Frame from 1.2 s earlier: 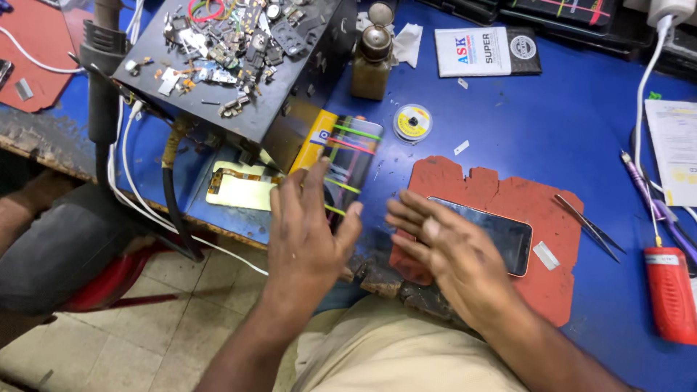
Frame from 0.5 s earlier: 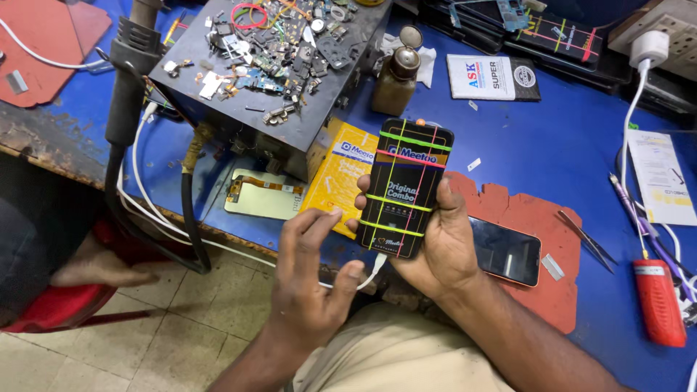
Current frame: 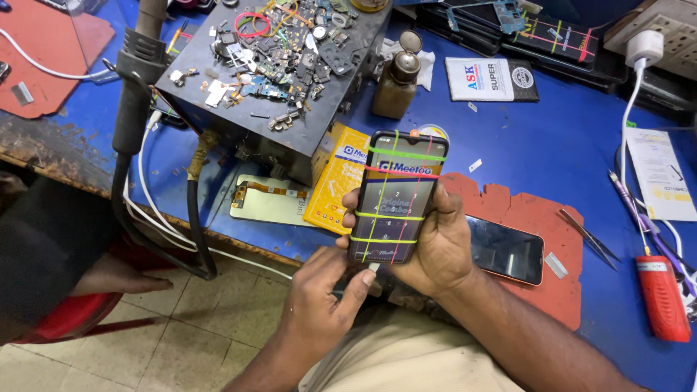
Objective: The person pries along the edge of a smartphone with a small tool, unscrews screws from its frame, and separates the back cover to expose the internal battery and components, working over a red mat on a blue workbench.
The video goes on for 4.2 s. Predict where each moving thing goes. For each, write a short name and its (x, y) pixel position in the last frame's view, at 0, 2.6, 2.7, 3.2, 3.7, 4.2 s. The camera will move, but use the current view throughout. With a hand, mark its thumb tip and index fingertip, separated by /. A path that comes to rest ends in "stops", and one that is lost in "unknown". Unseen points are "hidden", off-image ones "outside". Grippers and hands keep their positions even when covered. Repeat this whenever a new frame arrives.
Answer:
orange smartphone: (495, 248) (538, 256) (529, 258) (556, 263) (588, 286) (586, 300)
right hand: (448, 181)/(368, 173) (522, 308)/(536, 229) (512, 304)/(520, 227) (547, 325)/(535, 246) (564, 328)/(573, 294) (571, 336)/(585, 313)

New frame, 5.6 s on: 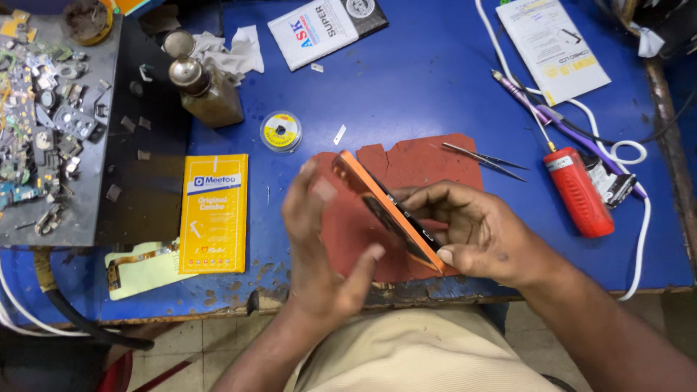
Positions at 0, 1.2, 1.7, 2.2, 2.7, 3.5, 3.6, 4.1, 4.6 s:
orange smartphone: (389, 212) (331, 263) (369, 307) (393, 333) (391, 336) (403, 346) (406, 346) (409, 342) (408, 339)
small metal razor blade: hidden (459, 212) (445, 219) (409, 274) (411, 278) (418, 288) (422, 287) (441, 285) (445, 280)
left hand: (376, 239)/(337, 186) (308, 274)/(306, 192) (347, 305)/(380, 234) (373, 336)/(409, 264) (373, 341)/(413, 268) (393, 358)/(422, 280) (393, 359)/(423, 280) (399, 356)/(430, 277) (414, 347)/(441, 276)
right hand: (442, 256)/(406, 206) (461, 208)/(460, 197) (459, 226)/(460, 210) (425, 277)/(424, 263) (425, 282)/(429, 271) (434, 300)/(432, 277) (441, 299)/(438, 281) (458, 290)/(452, 276) (468, 278)/(454, 268)

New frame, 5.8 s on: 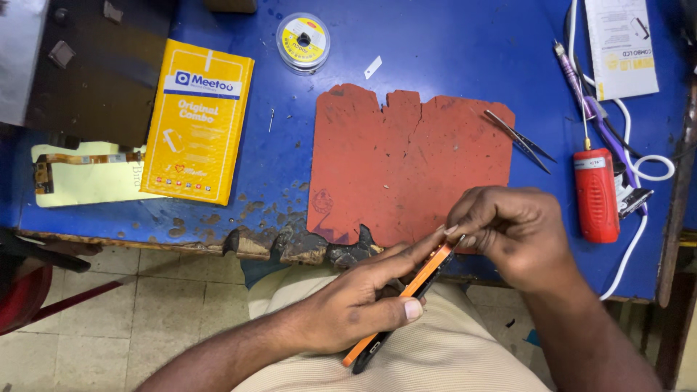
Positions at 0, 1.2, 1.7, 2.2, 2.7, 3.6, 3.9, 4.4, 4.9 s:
orange smartphone: (401, 306) (402, 307) (407, 303) (397, 296) (391, 292) (370, 187) (372, 194) (380, 198) (389, 198)
left hand: (419, 309)/(441, 228) (420, 305)/(436, 246) (424, 300)/(443, 244) (412, 283)/(434, 241) (409, 283)/(431, 236) (377, 182)/(333, 104) (365, 187)/(326, 110) (360, 202)/(323, 110) (380, 208)/(327, 115)
right hand: (460, 233)/(461, 235) (459, 231)/(465, 242) (472, 231)/(473, 239) (454, 224)/(463, 228) (446, 219)/(457, 222) (424, 248)/(415, 189) (428, 247)/(414, 190) (428, 243)/(432, 192) (440, 233)/(440, 186)

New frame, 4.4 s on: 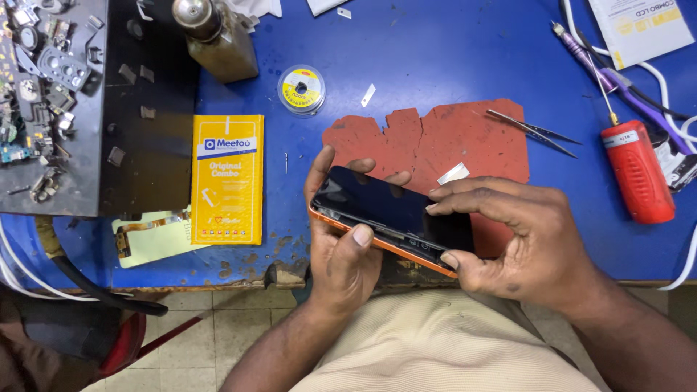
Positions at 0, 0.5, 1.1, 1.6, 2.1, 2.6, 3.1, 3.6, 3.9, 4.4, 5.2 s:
orange smartphone: (392, 220) (402, 218) (401, 218) (395, 221) (376, 218) (377, 221) (378, 223) (379, 232) stops
left hand: (369, 230)/(327, 149) (392, 230)/(332, 153) (393, 225)/(333, 159) (385, 228)/(332, 164) (357, 222)/(317, 166) (359, 226)/(315, 169) (356, 228)/(317, 167) (346, 229)/(329, 155) (342, 228)/(328, 150) (334, 218)/(339, 145) (331, 204)/(362, 138)
right hand: (449, 256)/(442, 206) (461, 243)/(452, 197) (459, 233)/(449, 196) (456, 245)/(448, 207) (460, 233)/(456, 214) (458, 236)/(459, 214) (457, 237)/(466, 219) (449, 258)/(460, 236) (450, 265)/(458, 243) (447, 267)/(453, 246) (436, 289)/(446, 261)

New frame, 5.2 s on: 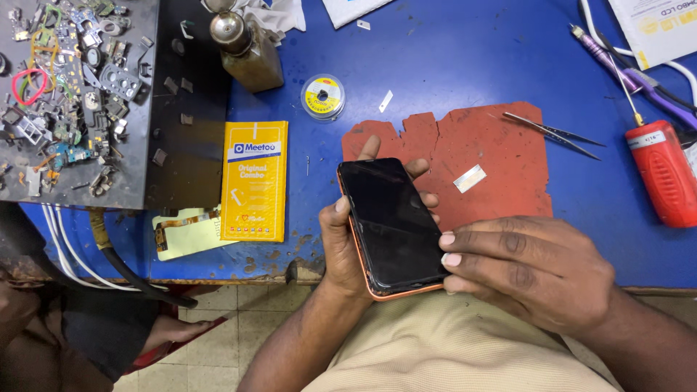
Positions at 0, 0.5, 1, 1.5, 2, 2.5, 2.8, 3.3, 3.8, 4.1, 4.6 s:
orange smartphone: (392, 228) (393, 224) (392, 228) (392, 229) (384, 233) (379, 232) (390, 223) (389, 214) (383, 207) (384, 203) (379, 213)
left hand: (343, 198)/(376, 137) (345, 195)/(377, 136) (344, 199)/(376, 135) (342, 202)/(375, 133) (334, 216)/(352, 125) (329, 219)/(355, 134) (338, 201)/(372, 149) (334, 196)/(372, 172) (328, 196)/(368, 173) (327, 197)/(360, 180) (324, 194)/(360, 168)
right hand: (445, 282)/(454, 252) (447, 276)/(456, 249) (448, 284)/(455, 256) (446, 284)/(456, 257) (447, 291)/(454, 265) (442, 292)/(449, 269) (446, 257)/(460, 239) (433, 219)/(444, 201) (426, 196)/(438, 180) (425, 188)/(436, 172) (417, 240)/(439, 211)

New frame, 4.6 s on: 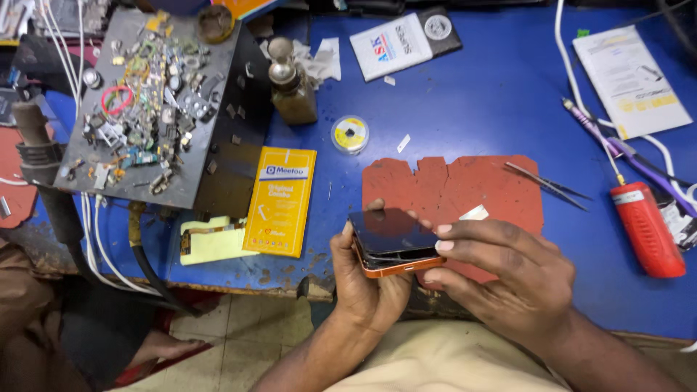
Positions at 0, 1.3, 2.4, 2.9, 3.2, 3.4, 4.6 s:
orange smartphone: (396, 242) (410, 237) (409, 197) hidden hidden hidden hidden
white round container of tools: hidden hidden hidden outside outside outside (279, 255)
left hand: (346, 222)/(380, 202) (412, 265)/(381, 206) (280, 332)/(277, 319) outside outside outside (304, 311)/(300, 313)
right hand: (430, 267)/(452, 242) (442, 277)/(445, 222) (413, 220)/(407, 179) (272, 298)/(248, 286) (275, 292)/(257, 282) (282, 284)/(267, 276) (310, 290)/(259, 224)

